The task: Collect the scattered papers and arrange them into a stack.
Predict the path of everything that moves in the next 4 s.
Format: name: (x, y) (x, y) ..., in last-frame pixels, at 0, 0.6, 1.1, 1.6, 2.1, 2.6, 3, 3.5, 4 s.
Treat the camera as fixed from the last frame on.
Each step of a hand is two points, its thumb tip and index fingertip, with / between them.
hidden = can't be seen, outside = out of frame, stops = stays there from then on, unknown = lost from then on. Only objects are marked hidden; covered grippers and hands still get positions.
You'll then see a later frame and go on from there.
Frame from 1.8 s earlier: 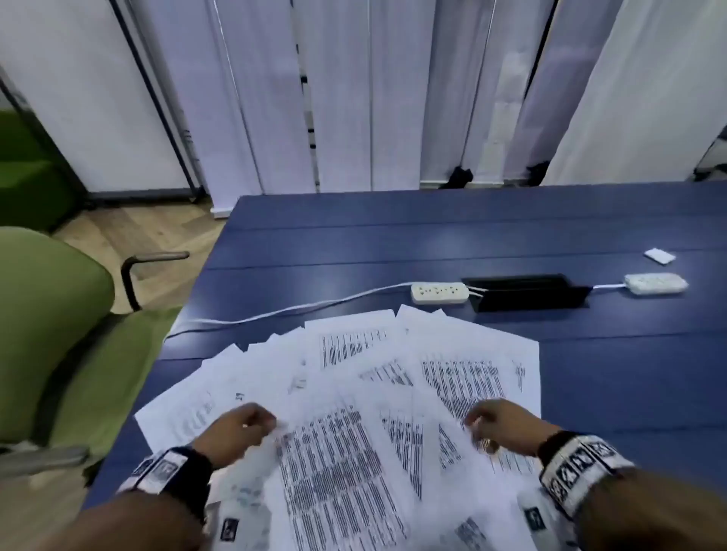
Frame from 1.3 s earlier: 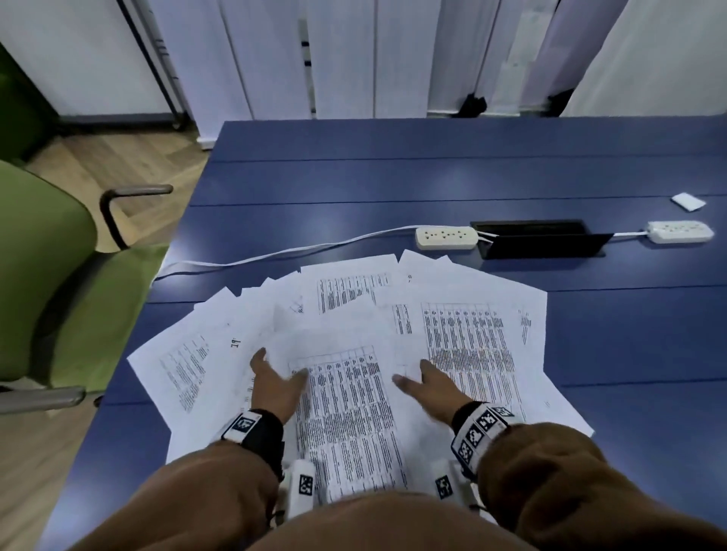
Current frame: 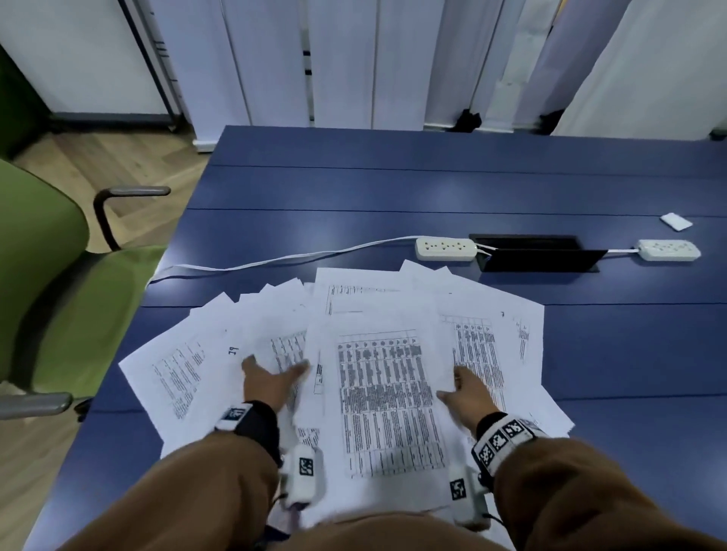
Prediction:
gathered stack of printed papers: (384, 398) (355, 396) (353, 391) (370, 391) (374, 390) (301, 378) (324, 368) (341, 394) (346, 386)
printed sheet numbered 30: (475, 354) (452, 368) (495, 359) (495, 359) (495, 359) (480, 375) (481, 358) (422, 356) (347, 389)
left hand: (308, 360)/(253, 356) (323, 398)/(305, 371) (329, 397)/(309, 374) (353, 398)/(323, 377) (356, 408)/(332, 395) (275, 407)/(259, 405) (294, 392)/(280, 391) (313, 372)/(303, 378) (302, 416)/(290, 396)
right hand: (437, 394)/(442, 374) (478, 387)/(501, 382) (483, 389)/(496, 370) (451, 396)/(455, 395) (461, 414)/(454, 407) (492, 404)/(525, 390) (517, 382)/(512, 374) (455, 374)/(451, 367) (425, 403)/(437, 392)

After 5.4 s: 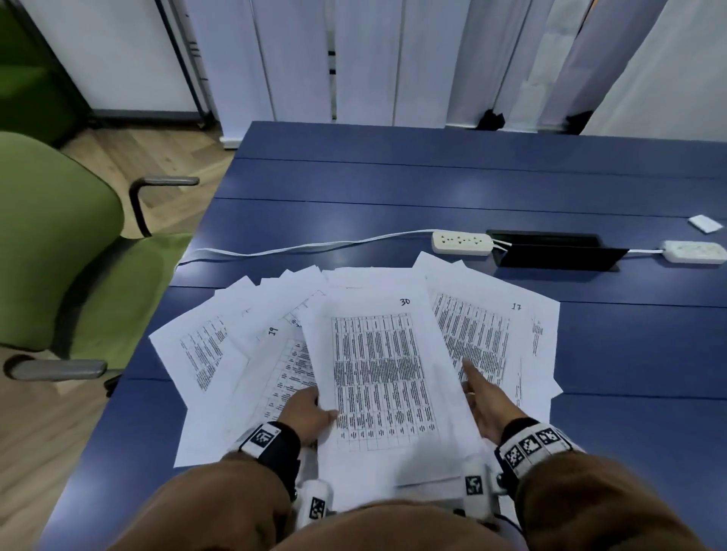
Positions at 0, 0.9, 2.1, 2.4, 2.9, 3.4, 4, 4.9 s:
gathered stack of printed papers: (383, 381) (363, 385) (383, 365) (391, 357) (344, 366) (344, 373) (327, 370) (325, 375)
printed sheet numbered 30: (383, 377) (378, 395) (383, 363) (391, 354) (345, 364) (344, 373) (328, 370) (325, 375)
printed sheets numbered 17: (475, 339) (475, 339) (475, 339) (475, 339) (478, 349) (468, 349) (456, 337) (482, 243)
left hand: (337, 411)/(334, 402) (253, 371)/(266, 364) (341, 359)/(332, 360) (362, 357)/(340, 337) (310, 367)/(297, 363) (308, 366)/(297, 367) (284, 372)/(273, 366) (282, 375)/(268, 368)
right hand: (457, 361)/(444, 390) (423, 389)/(425, 351) (418, 372)/(446, 348) (431, 373)/(432, 354) (492, 372)/(537, 368) (488, 367)/(527, 367) (462, 364)/(508, 360) (519, 264)/(530, 246)

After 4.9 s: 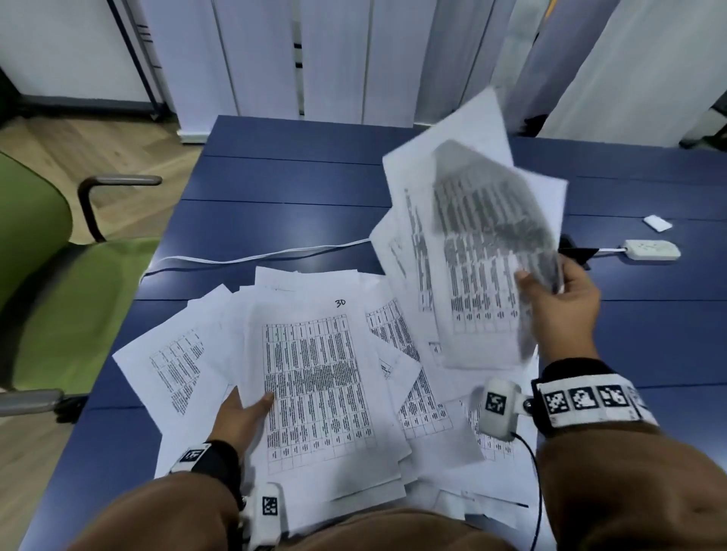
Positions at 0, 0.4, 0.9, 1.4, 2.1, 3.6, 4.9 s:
gathered stack of printed papers: (318, 389) (317, 394) (324, 371) (324, 370) (362, 433) (325, 379) (317, 356)
printed sheet numbered 30: (318, 389) (312, 389) (317, 363) (321, 364) hidden hidden hidden
printed sheets numbered 17: (483, 250) (444, 293) (405, 353) (487, 241) (374, 361) (322, 369) (308, 337)
left hand: (272, 392)/(255, 384) (281, 385)/(286, 368) (286, 391)/(280, 400) (283, 404)/(272, 406) (322, 381)/(318, 407) (277, 406)/(270, 396) (289, 383)/(246, 368)
right hand: (521, 271)/(531, 254) (472, 318)/(483, 304) (436, 373)/(440, 362) (523, 279)/(523, 266) (418, 354)/(419, 356) (454, 379)/(450, 373) (437, 371)/(438, 380)

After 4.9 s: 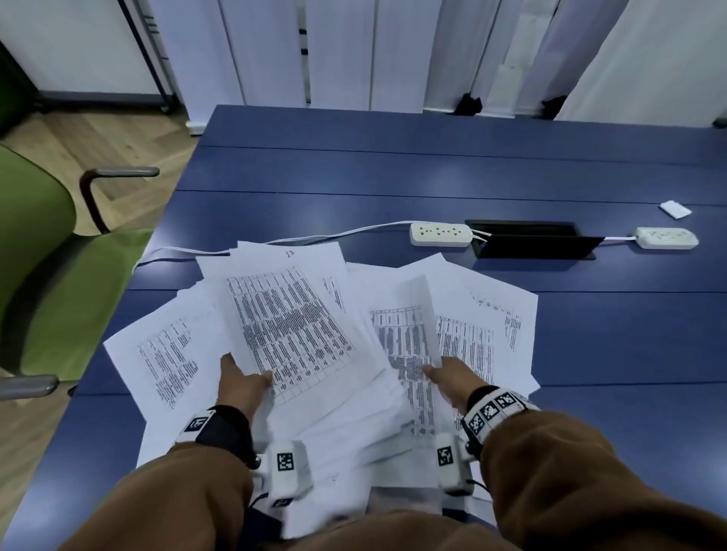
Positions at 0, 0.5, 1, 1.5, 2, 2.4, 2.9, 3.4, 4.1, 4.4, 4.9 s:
gathered stack of printed papers: (301, 347) (355, 365) (390, 347) (392, 340) (400, 365) (423, 387) (397, 381) (343, 380) (333, 390) (330, 392) (309, 405)
printed sheets numbered 17: (291, 327) (353, 352) (391, 336) (392, 331) (400, 360) hidden hidden hidden hidden hidden hidden
sheet with printed table: hidden hidden (287, 363) (284, 346) (280, 323) (348, 303) (396, 384) (341, 380) (332, 392) (329, 394) (286, 393)
sheet with printed table: hidden hidden hidden hidden hidden hidden hidden (450, 377) (449, 357) (480, 294) (367, 359)
left hand: (271, 373)/(231, 358) (305, 371)/(288, 362) (264, 398)/(224, 405) (278, 373)/(255, 393) (231, 326)/(240, 330) (302, 300)/(306, 307) (367, 387)/(337, 361) (312, 389)/(293, 380) (301, 398)/(262, 396) (307, 403)/(266, 372) (266, 359)/(269, 359)
right hand: (421, 364)/(424, 373) (402, 381)/(412, 368) (432, 383)/(449, 375) (420, 381)/(442, 377) (445, 394)/(457, 385) (440, 401)/(447, 379) (432, 393)/(441, 373) (464, 366)/(489, 359) (479, 347)/(490, 350) (524, 295)/(524, 293) (410, 345)/(407, 326)

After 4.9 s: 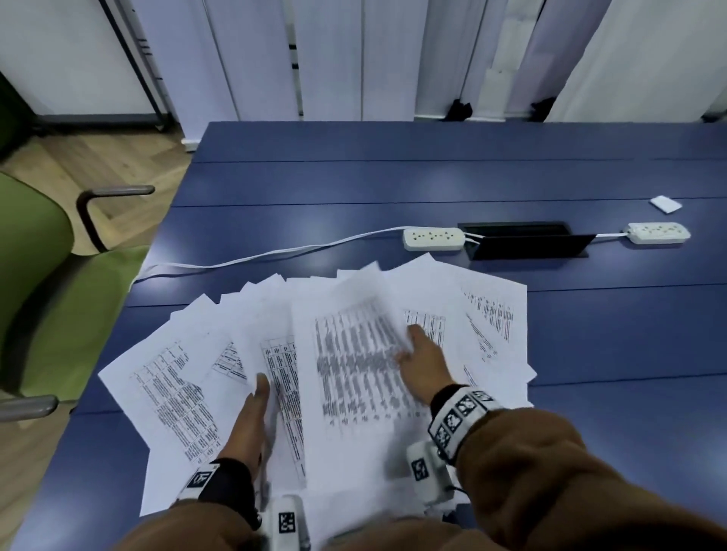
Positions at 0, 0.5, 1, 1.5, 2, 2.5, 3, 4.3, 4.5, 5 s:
gathered stack of printed papers: (307, 415) (291, 387) (301, 386) (298, 404) (321, 410) (278, 412) (292, 422) (315, 409) (323, 408) (326, 421)
sheet with printed table: (363, 366) (288, 383) (301, 383) hidden hidden hidden hidden hidden hidden hidden
few sheets with printed tables: (427, 332) (427, 332) (435, 261) (369, 371) (322, 410) (278, 412) (292, 422) (316, 408) (324, 408) hidden
sheet with printed table: hidden hidden hidden (425, 336) (425, 336) (418, 349) (410, 349) (395, 323) (410, 312) (328, 375)
left hand: (262, 370)/(266, 370) (256, 411)/(230, 389) (263, 407)/(246, 382) (249, 367)/(247, 371) (285, 425)/(265, 388) (246, 439)/(220, 426) (256, 441)/(235, 425) (279, 424)/(260, 399) (290, 419)/(263, 397) (280, 378)/(258, 382)
right hand: (405, 350)/(402, 331) (439, 351)/(475, 358) (475, 278)/(478, 267) (398, 367)/(405, 353) (391, 359)/(406, 347) (393, 400)/(420, 356) (387, 338)/(396, 353) (445, 329)/(435, 358) (447, 336)/(458, 341) (385, 435)/(385, 424)

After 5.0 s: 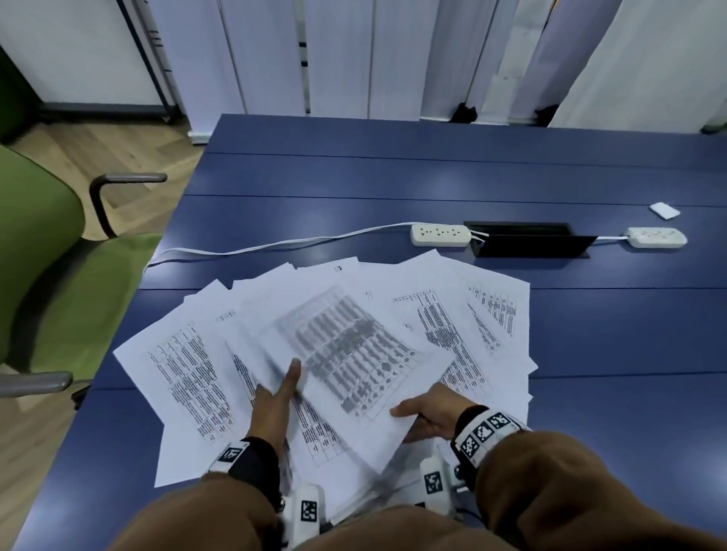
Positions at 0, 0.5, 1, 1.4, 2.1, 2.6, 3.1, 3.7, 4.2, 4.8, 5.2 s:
gathered stack of printed papers: (335, 403) (335, 389) (333, 386) (337, 398) (416, 376) (411, 372) (393, 385) (338, 384) (339, 390) (323, 422) (314, 398)
sheet with printed table: (346, 352) (330, 370) (315, 404) (334, 396) hidden hidden hidden hidden hidden hidden hidden
loose bunch of printed sheets: hidden hidden hidden hidden hidden hidden hidden (447, 355) (469, 263) (404, 302) (386, 369)
left hand: (294, 359)/(269, 365) (298, 391)/(255, 373) (293, 385)/(264, 372) (289, 397)/(257, 376) (296, 379)/(255, 361) (296, 375)/(292, 373) (340, 353)/(323, 358) (309, 394)/(290, 374) (308, 401)/(276, 347) (259, 355)/(284, 363) (285, 376)/(281, 392)
right hand: (392, 417)/(392, 408) (400, 401)/(399, 396) (373, 419)/(358, 405) (427, 358)/(455, 356) (453, 356)/(475, 344) (459, 345)/(478, 336) (435, 363)/(448, 359) (489, 358)/(501, 331) (523, 257)/(515, 232) (475, 284)/(486, 259) (447, 348)/(454, 349)

